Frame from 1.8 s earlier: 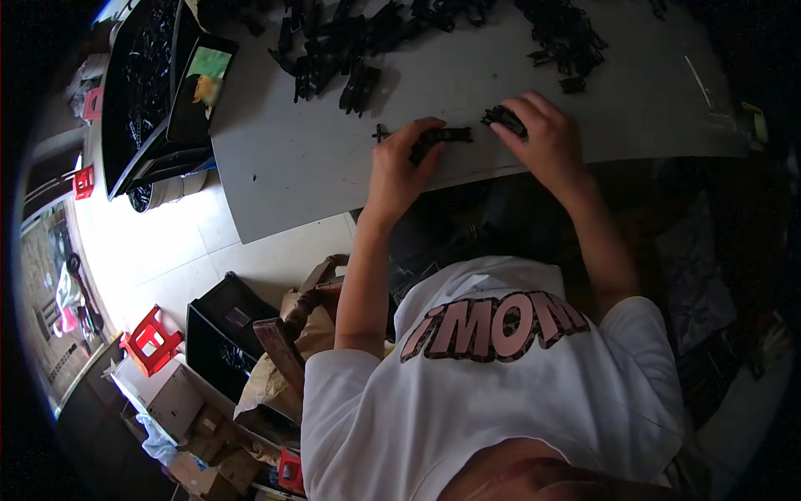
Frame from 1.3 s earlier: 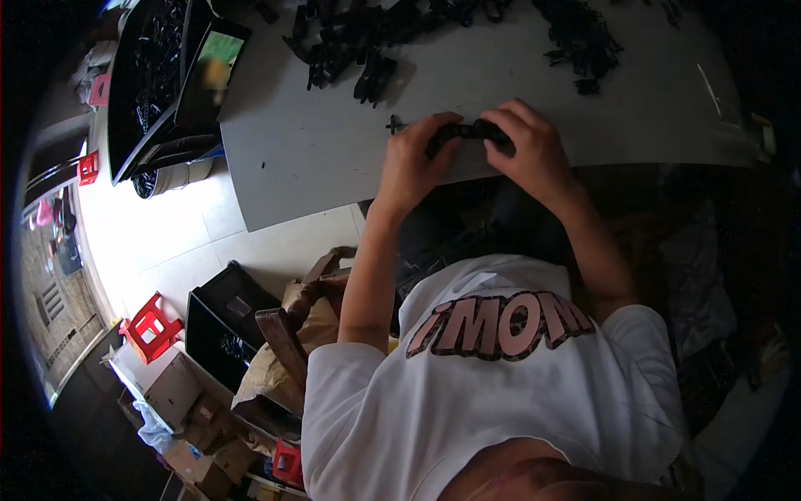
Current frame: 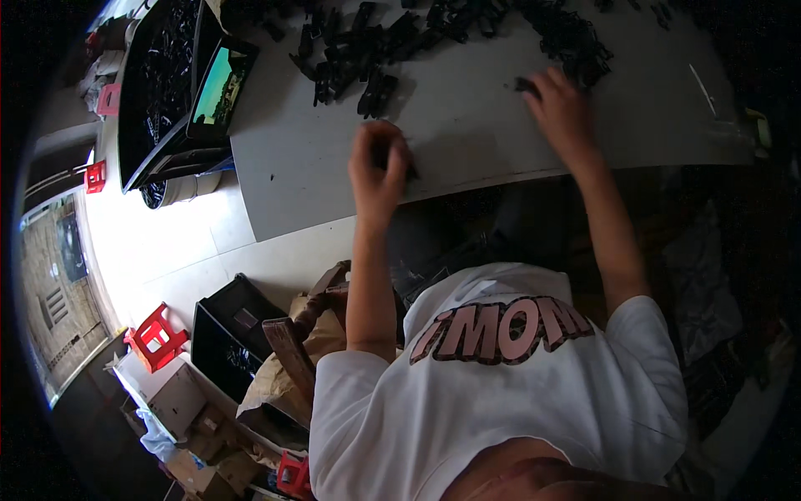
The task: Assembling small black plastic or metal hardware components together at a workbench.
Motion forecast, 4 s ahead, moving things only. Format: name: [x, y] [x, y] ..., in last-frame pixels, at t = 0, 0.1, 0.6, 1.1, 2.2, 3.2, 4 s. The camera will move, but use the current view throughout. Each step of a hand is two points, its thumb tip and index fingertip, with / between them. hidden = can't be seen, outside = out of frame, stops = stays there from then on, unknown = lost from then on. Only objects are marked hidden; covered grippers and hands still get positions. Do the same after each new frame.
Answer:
long black plastic lever: [379, 150] [364, 138] hidden hidden hidden hidden hidden
long black plastic lever: [377, 94] [377, 94] [390, 90] [432, 136] [436, 140] [484, 200] hidden
small black clip: [526, 86] [504, 97] [501, 100] [501, 100] [460, 135] hidden hidden
black plastic buckle frame: hidden hidden [497, 30] [513, 73] [477, 134] [511, 201] hidden
left hand: [401, 140]/[399, 137] [382, 130]/[376, 117] [407, 105]/[401, 93] [438, 141]/[431, 117] [443, 148]/[442, 122] [494, 205]/[495, 185] [391, 124]/[381, 111]
right hand: [527, 89]/[533, 79] [507, 99]/[514, 88] [489, 31]/[499, 26] [519, 84]/[521, 64] [477, 142]/[467, 121] [505, 212]/[509, 200] [571, 106]/[583, 99]

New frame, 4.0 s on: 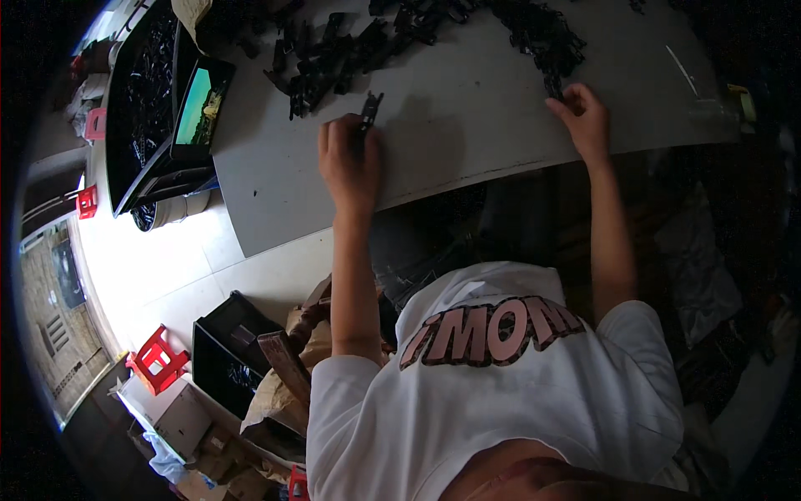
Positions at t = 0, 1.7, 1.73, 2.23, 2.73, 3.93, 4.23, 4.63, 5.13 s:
long black plastic lever: [368, 116] [403, 133] [402, 133] [401, 138] [398, 137] [406, 139] [434, 139] hidden hidden
small black clip: [554, 89] [464, 110] [464, 110] [464, 110] [460, 107] hidden hidden hidden hidden
black plastic buckle frame: hidden [476, 36] [477, 40] [482, 70] [480, 95] [434, 142] [458, 143] hidden hidden
small black clip: hidden hidden hidden hidden hidden [536, 99] [536, 99] [504, 99] [462, 107]
left hand: [368, 133]/[356, 121] [400, 136]/[398, 127] [399, 136]/[397, 128] [401, 149]/[395, 129] [398, 147]/[391, 126] [421, 143]/[413, 118] [437, 142]/[437, 121] [375, 73]/[369, 59] [394, 117]/[380, 106]
right hand: [547, 99]/[559, 92] [470, 40]/[472, 26] [473, 43]/[474, 30] [478, 70]/[483, 57] [473, 102]/[477, 83] [435, 153]/[428, 126] [456, 160]/[463, 154] [513, 106]/[510, 92] [463, 65]/[467, 60]

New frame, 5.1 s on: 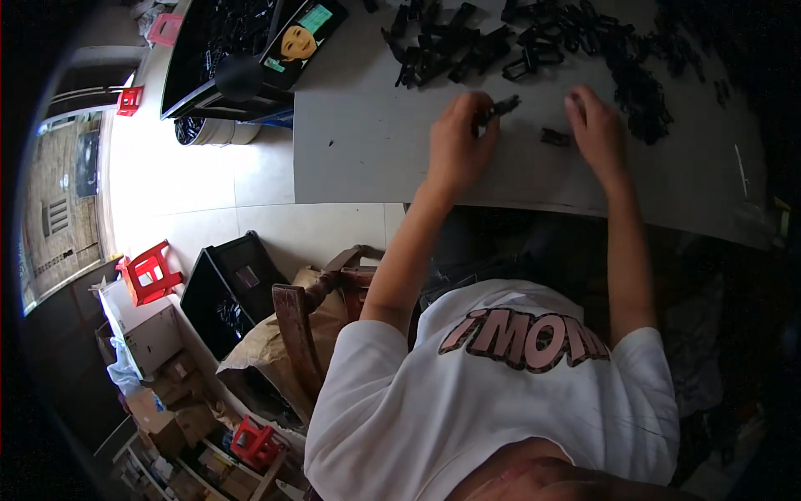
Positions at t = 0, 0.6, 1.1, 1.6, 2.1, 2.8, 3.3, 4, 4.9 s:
long black plastic lever: [497, 110] [502, 132] [487, 131] [487, 140] [496, 144] [449, 122] hidden hidden hidden
small black clip: [556, 137] [556, 137] [552, 136] [518, 142] hidden hidden hidden hidden hidden
black plastic buckle frame: hidden [591, 89] [569, 138] [530, 146] [521, 151] hidden hidden hidden hidden
long black plastic lever: hidden hidden hidden hidden hidden hidden [448, 73] [489, 131] [493, 133]
small black clip: hidden hidden hidden hidden hidden [638, 128] [643, 145] [560, 142] [560, 142]
black plastic buckle frame: [519, 68] [519, 68] [519, 68] [519, 68] [519, 68] [519, 68] [519, 68] [502, 64] [527, 92]
left hand: [495, 122]/[487, 106] [497, 139]/[498, 120] [493, 138]/[489, 124] [501, 147]/[498, 130] [500, 150]/[500, 124] [467, 121]/[466, 109] [452, 83]/[449, 69] [486, 129]/[478, 123] [489, 136]/[486, 118]
right hand: [568, 99]/[571, 95] [585, 91]/[593, 91] [567, 147]/[562, 122] [529, 154]/[525, 130] [510, 164]/[516, 151] [633, 123]/[642, 117] [635, 150]/[646, 134] [522, 71]/[514, 55] [589, 126]/[598, 116]

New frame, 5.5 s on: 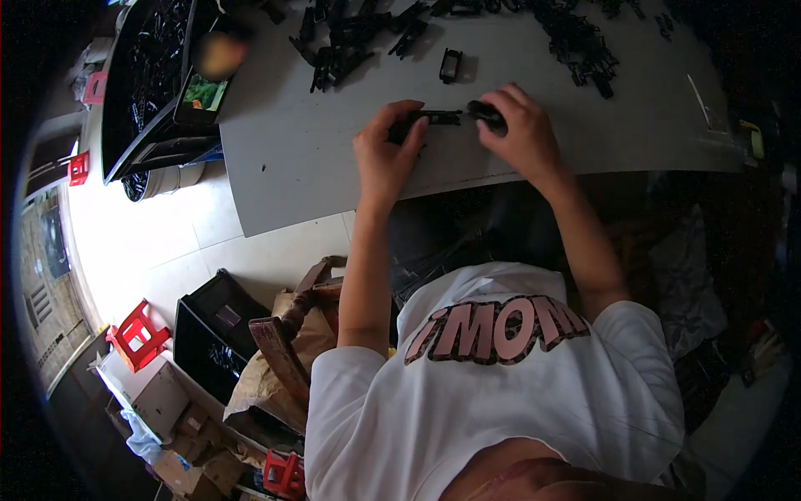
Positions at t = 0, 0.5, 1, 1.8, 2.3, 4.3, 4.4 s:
long black plastic lever: [425, 119] [419, 123] [463, 184] hidden hidden hidden hidden
black plastic buckle frame: [492, 116] [450, 127] hidden hidden hidden hidden hidden
black plastic buckle frame: [451, 65] [451, 65] [451, 65] [451, 65] [452, 58] [490, 151] [489, 153]
long black plastic lever: [407, 38] [407, 38] [407, 38] [407, 38] [411, 29] [461, 148] [460, 148]
left hand: [423, 120]/[415, 104] [425, 123]/[417, 106] [471, 187]/[471, 168] [366, 66]/[363, 52] [414, 42]/[406, 29] [458, 159]/[455, 136] [458, 159]/[455, 137]
right hand: [485, 119]/[490, 99] [445, 131]/[443, 108] [547, 87]/[556, 85] [500, 102]/[499, 90] [447, 63]/[453, 42] [485, 160]/[482, 137] [483, 162]/[480, 138]

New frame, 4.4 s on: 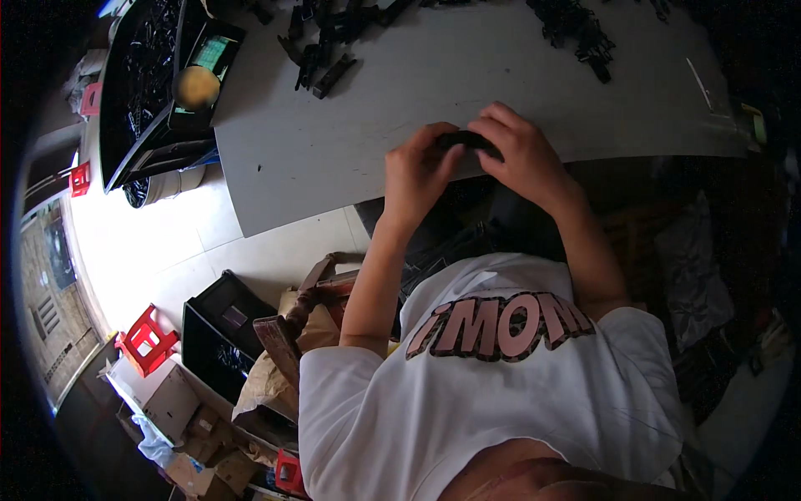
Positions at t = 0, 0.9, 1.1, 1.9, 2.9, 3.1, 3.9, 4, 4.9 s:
long black plastic lever: [334, 75] [334, 75] [334, 75] [354, 80] [436, 136] [429, 132] [451, 145] [454, 148] [446, 124]
small black clip: hidden hidden [553, 70] [473, 95] [468, 99] [456, 125] hidden hidden hidden
black plastic buckle frame: hidden hidden hidden outside [481, 104] [471, 128] [480, 149] [486, 154] hidden
small black clip: hidden hidden hidden hidden [571, 83] [571, 83] [571, 83] [571, 83] [499, 115]
left hand: [453, 150]/[449, 128] [333, 98]/[325, 84] [342, 99]/[323, 81] [345, 96]/[335, 80] [434, 150]/[430, 126] [431, 145]/[427, 120] [461, 151]/[461, 128] [469, 150]/[470, 133] [453, 107]/[456, 86]
right hand: [480, 152]/[475, 128] [588, 77]/[598, 68] [564, 85]/[573, 73] [454, 5]/outside [474, 111]/[473, 92] [466, 136]/[459, 113] [478, 167]/[482, 147] [489, 168]/[493, 153] [505, 113]/[504, 100]

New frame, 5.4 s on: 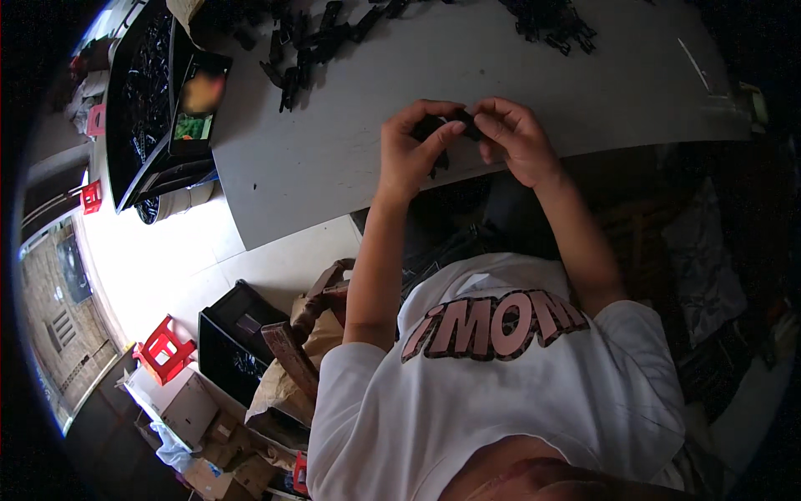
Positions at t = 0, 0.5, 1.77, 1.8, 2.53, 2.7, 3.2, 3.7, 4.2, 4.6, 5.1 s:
small black clip: [463, 121] [463, 129] [477, 95] [480, 90] [483, 73] [483, 73] [483, 73] [478, 70] [469, 117] hidden hidden
long black plastic lever: hidden hidden hidden hidden [386, 45] [382, 61] [455, 154] [450, 149] [439, 141] [445, 146] [469, 193]
black plastic buckle frame: hidden hidden hidden hidden [438, 13] [459, 12] [535, 102] [492, 73] [485, 119] [468, 141] [498, 189]
left hand: [460, 120]/[456, 112] [450, 122]/[451, 129] [430, 88]/[425, 88] [432, 88]/[426, 87] [373, 62]/[370, 56] [376, 84]/[368, 74] [449, 165]/[451, 142] [445, 160]/[443, 137] [445, 148]/[440, 127] [451, 154]/[446, 131] [472, 199]/[479, 176]
right hand: [478, 123]/[469, 119] [475, 134]/[471, 123] [475, 107]/[472, 90] [480, 95]/[475, 79] [449, 14]/outside [463, 19]/[460, 1] [545, 94]/[557, 93] [485, 75]/[487, 57] [476, 120]/[471, 99] [476, 153]/[460, 127] [496, 189]/[502, 177]

